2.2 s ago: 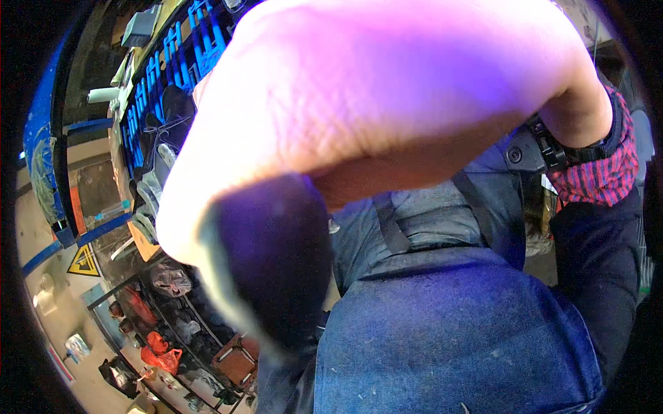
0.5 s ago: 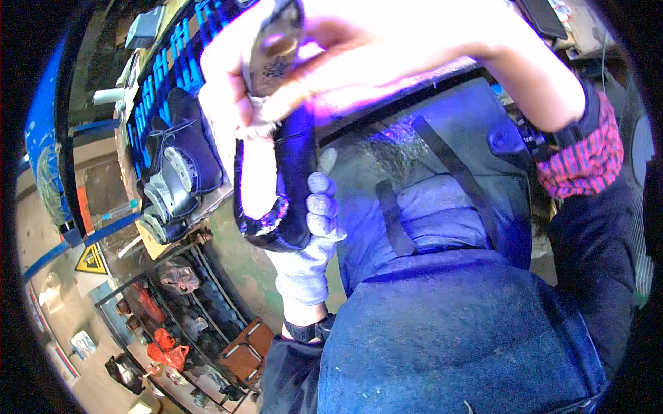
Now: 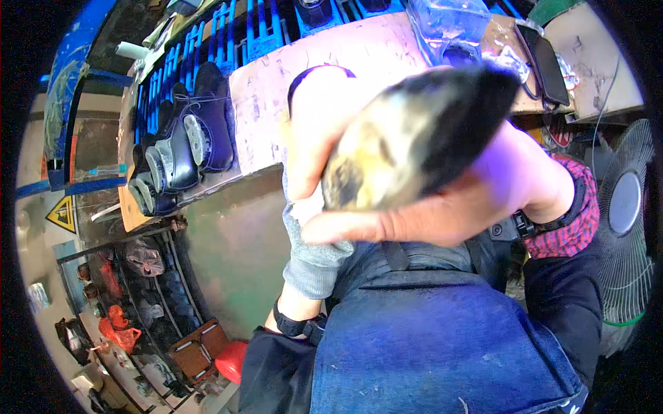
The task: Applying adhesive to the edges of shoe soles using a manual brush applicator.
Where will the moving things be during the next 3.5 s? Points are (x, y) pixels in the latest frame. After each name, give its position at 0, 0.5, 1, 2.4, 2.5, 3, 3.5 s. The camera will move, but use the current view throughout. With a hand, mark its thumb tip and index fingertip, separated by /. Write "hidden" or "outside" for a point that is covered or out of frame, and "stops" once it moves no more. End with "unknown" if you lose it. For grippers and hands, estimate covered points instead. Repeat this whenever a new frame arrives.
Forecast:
wooden-handled glue brush: (383, 155) (403, 139) (439, 210) (427, 155) (437, 141) (493, 68) (505, 64)
black laced shoe on a last: (316, 88) (322, 140) (315, 144) (318, 133) (314, 129) (254, 2) (262, 14)
left hand: (289, 189)/(299, 162) (294, 150)/(322, 123) (285, 150)/(310, 121) (301, 159)/(330, 136) (284, 154)/(311, 126) (262, 8)/(230, 18) (232, 60)/(199, 70)
right hand: (340, 222)/(321, 181) (386, 156)/(398, 147) (409, 244)/(425, 211) (427, 131)/(430, 132) (443, 115)/(440, 120) (515, 47)/(508, 58) (500, 57)/(498, 55)

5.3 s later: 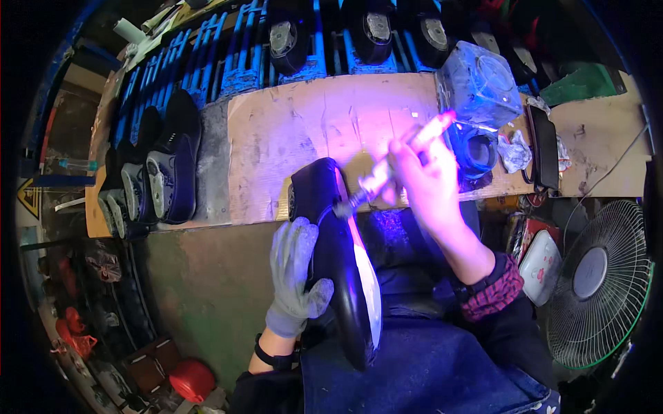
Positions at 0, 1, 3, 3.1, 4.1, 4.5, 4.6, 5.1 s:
wooden-handled glue brush: (394, 164) (374, 129) (467, 282) (465, 280) (445, 238) (521, 149) (500, 149) (412, 172)
black leather shoe on a last: (337, 259) (340, 255) (349, 232) (348, 232) (341, 241) (347, 220) (343, 216) (366, 222)
left hand: (335, 280)/(311, 227) (335, 266)/(313, 219) (344, 314)/(360, 256) (344, 312)/(360, 253) (342, 286)/(362, 228) (316, 230)/(358, 209) (326, 244)/(355, 220) (329, 245)/(379, 232)
right hand: (391, 145)/(392, 154) (374, 110)/(374, 122) (441, 296)/(461, 260) (439, 293)/(454, 256) (420, 253)/(431, 232) (507, 143)/(509, 145) (497, 143)/(502, 144) (403, 165)/(414, 165)

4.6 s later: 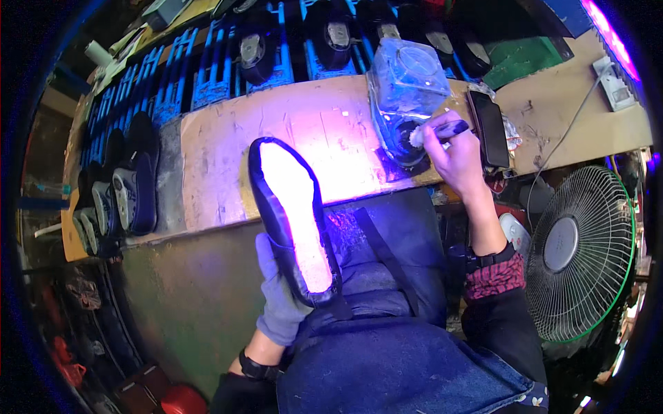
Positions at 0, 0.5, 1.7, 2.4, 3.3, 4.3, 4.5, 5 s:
wooden-handled glue brush: (433, 135) (336, 164) (300, 314) (329, 333) (300, 294) (361, 212) (380, 263) (392, 269)
black leather shoe on a last: (294, 220) (309, 224) (288, 196) hidden (255, 161) (294, 240) (296, 242) (291, 235)
left hand: (271, 243)/(297, 219) (276, 245)/(322, 229) (272, 258)/(276, 233) (295, 276)/(288, 255) (291, 275)/(281, 245) (272, 244)/(308, 217) (260, 246)/(308, 216) (266, 230)/(307, 217)
right hand: (428, 129)/(434, 129) (325, 159)/(338, 158) (322, 326)/(317, 304) (373, 310)/(376, 283) (321, 298)/(316, 254) (335, 223)/(344, 213) (352, 278)/(361, 267) (362, 286)/(371, 272)

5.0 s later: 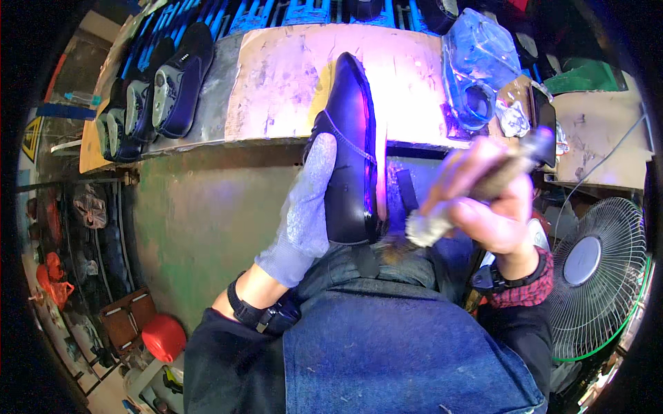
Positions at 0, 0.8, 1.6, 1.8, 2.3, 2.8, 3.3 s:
wooden-handled glue brush: (466, 197) (476, 154) (519, 126) (517, 129) (503, 41) (481, 131) (436, 193)
black leather shoe on a last: (349, 153) (362, 103) (382, 119) (392, 121) (411, 124) (402, 100) (365, 109)
left hand: (326, 139)/(368, 140) (317, 147)/(339, 126) (332, 173)/(322, 143) (342, 179)/(331, 148) (353, 194)/(342, 155) (344, 165)/(341, 134) (322, 146)/(334, 129)
right hand: (432, 207)/(441, 198) (475, 147)/(469, 146) (517, 120)/(514, 118) (521, 115)/(514, 117) (511, 22)/(503, 32) (478, 117)/(480, 115) (420, 188)/(428, 185)

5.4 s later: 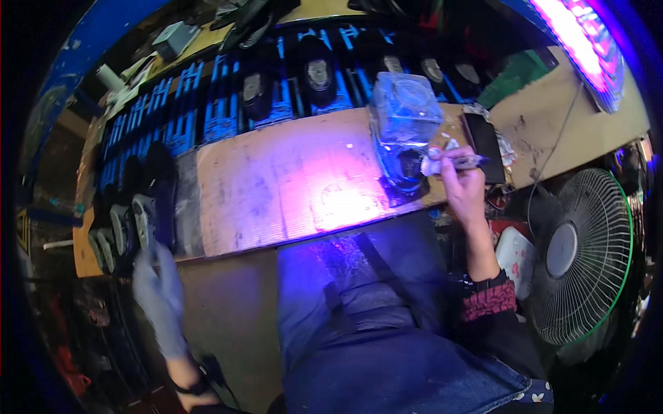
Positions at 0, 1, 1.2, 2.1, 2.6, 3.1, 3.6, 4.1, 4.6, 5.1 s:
wooden-handled glue brush: (448, 164) (441, 163) (452, 171) (323, 161) (343, 299) (334, 173) (321, 175) (344, 214) (389, 299) (407, 308)
black leather shoe on a last: (156, 202) (173, 155) (243, 233) (298, 279) (297, 276) (299, 277) (299, 276) (301, 277) (302, 269) (296, 257)
left hand: (161, 249)/(152, 243) (212, 179)/(128, 143) (266, 220)/(215, 180) (287, 285)/(273, 248) (293, 281)/(276, 245) (288, 282)/(274, 247) (289, 286)/(273, 249) (290, 282)/(274, 246) (303, 269)/(284, 254) (296, 272)/(270, 216)
right hand: (441, 160)/(441, 160) (434, 161)/(435, 157) (447, 167)/(445, 167) (315, 151)/(320, 157) (339, 307)/(307, 304) (331, 160)/(334, 163) (314, 163)/(319, 172) (336, 195)/(340, 206) (377, 295)/(385, 281) (384, 316)/(397, 299)

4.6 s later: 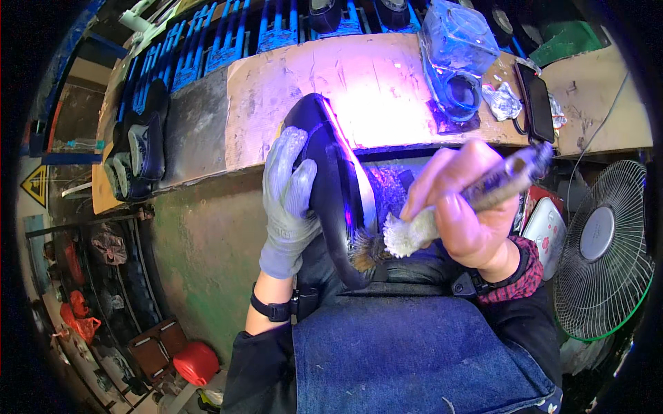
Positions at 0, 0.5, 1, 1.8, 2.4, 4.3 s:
wooden-handled glue brush: (445, 212) (477, 217) (445, 63) (490, 93) (492, 107) (355, 228)
black leather shoe on a last: (331, 186) (325, 168) (345, 187) (333, 173) (346, 158) (280, 91)
left hand: (333, 186)/(313, 158) (324, 184)/(301, 109) (346, 247)/(347, 169) (297, 145)/(342, 141) (312, 169)/(348, 156) (270, 178)/(279, 166)
right hand: (432, 203)/(441, 189) (445, 227)/(466, 202) (441, 28)/(440, 47) (483, 85)/(487, 93) (494, 95)/(491, 98) (355, 228)/(305, 212)

